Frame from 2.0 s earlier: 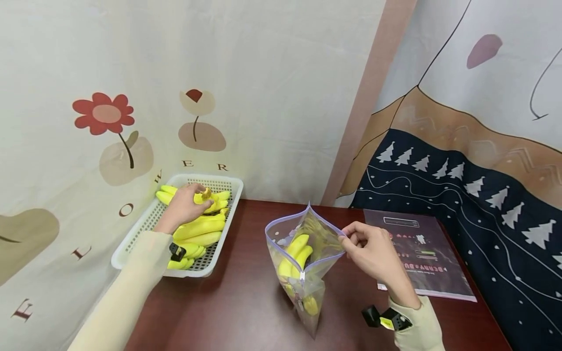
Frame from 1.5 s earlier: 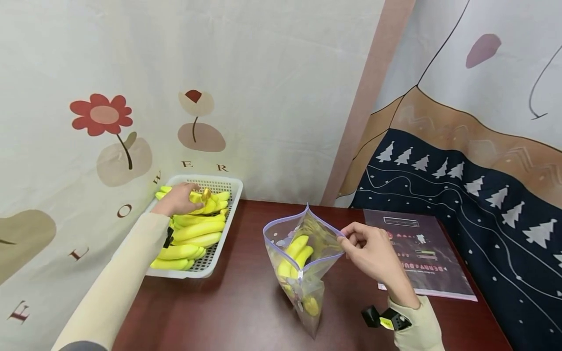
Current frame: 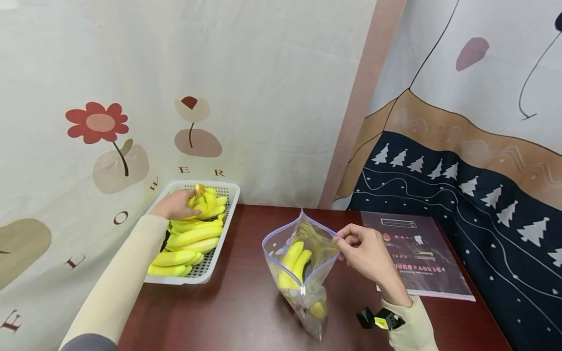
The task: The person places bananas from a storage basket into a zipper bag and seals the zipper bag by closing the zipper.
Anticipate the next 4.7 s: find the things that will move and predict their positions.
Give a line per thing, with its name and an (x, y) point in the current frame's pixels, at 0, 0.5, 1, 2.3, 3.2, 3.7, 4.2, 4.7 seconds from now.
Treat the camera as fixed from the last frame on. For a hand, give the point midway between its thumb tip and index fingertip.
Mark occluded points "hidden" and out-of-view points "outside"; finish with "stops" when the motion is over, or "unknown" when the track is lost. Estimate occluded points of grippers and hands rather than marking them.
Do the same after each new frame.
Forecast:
banana bunch with orange stem: (198, 205) (200, 195) (201, 193) (237, 192) (265, 191) (281, 201) (296, 224) (302, 238)
left hand: (190, 201) (191, 197) (193, 190) (227, 184) (252, 187) (270, 198) (288, 227) (293, 248)

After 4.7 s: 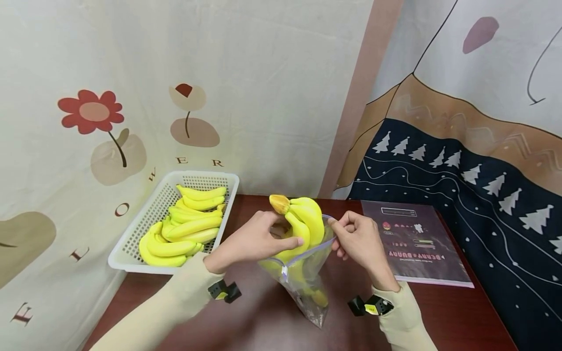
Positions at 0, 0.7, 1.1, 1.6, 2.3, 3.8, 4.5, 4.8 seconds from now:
clear zipper bag with purple zip: (300, 268) (295, 271) (292, 276) (291, 278) (297, 269) (305, 253) (312, 258) (312, 258)
banana bunch with orange stem: (302, 230) (301, 240) (295, 248) (291, 256) (307, 256) stops
left hand: (293, 240) (289, 246) (288, 245) (287, 251) (255, 242) (273, 222) (261, 227) (235, 216)
right hand: (325, 226) (322, 226) (318, 226) (312, 227) (318, 224) (325, 219) (333, 218) (332, 221)

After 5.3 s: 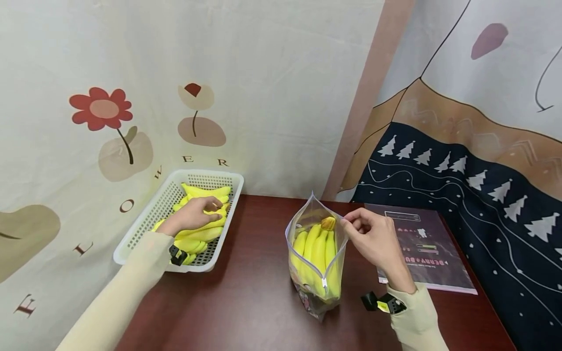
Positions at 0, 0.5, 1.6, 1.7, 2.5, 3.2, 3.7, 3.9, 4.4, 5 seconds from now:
single yellow banana: (202, 223) (207, 221) (210, 210) (211, 208) (227, 202) (254, 200) (275, 203) (284, 207) (298, 218) (298, 230)
left hand: (213, 213) (203, 220) (203, 209) (203, 208) (222, 195) (246, 190) (266, 192) (275, 194) (290, 203) (295, 221)

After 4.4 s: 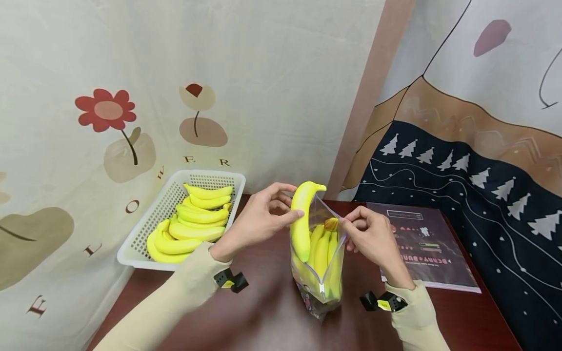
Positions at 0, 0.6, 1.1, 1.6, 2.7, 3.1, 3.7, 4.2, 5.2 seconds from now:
single yellow banana: (301, 217) (301, 229) (300, 234) (305, 252) stops
banana bunch with yellow stem: (202, 216) (202, 216) (202, 216) (202, 216) (202, 216) (202, 216) (202, 216) (214, 212) (219, 199)
left hand: (292, 203) (297, 220) (299, 224) (287, 212) (225, 182) (215, 194) (207, 217) (205, 213) (203, 193)

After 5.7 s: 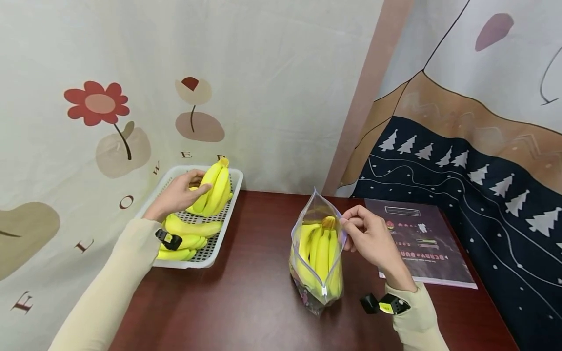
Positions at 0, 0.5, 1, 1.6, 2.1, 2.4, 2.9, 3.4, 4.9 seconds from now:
clear zipper bag with purple zip: (317, 254) (316, 254) (316, 254) (316, 254) (316, 258) (316, 262) (314, 268) (313, 266) (314, 259)
banana bunch with yellow stem: (213, 190) (224, 182) (238, 180) (261, 182) (285, 192) (299, 206) (306, 225) (308, 238) (310, 244)
left hand: (202, 181) (212, 175) (222, 171) (240, 169) (263, 178) (279, 194) (293, 215) (295, 234) (303, 271)

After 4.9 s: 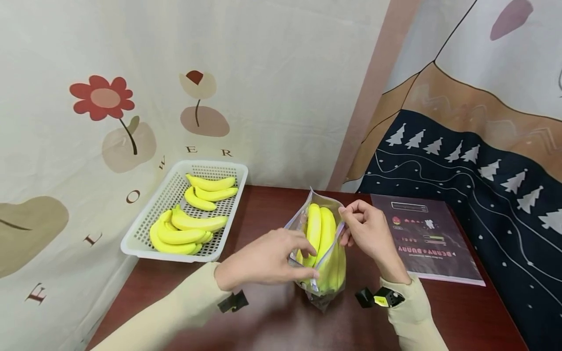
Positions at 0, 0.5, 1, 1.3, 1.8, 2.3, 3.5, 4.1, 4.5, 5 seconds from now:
clear zipper bag with purple zip: (320, 255) (317, 251) (308, 251) (306, 250) (306, 251) (315, 252) (321, 251) (320, 253) (319, 255) (321, 259)
left hand: (308, 267) (283, 268) (279, 250) (272, 237) (265, 233) (269, 228) (262, 222) (260, 226) (263, 227) (265, 227)
right hand: (333, 214) (346, 214) (348, 217) (349, 216) (347, 227) (357, 224) (362, 221) (340, 222) (312, 222) (283, 225)

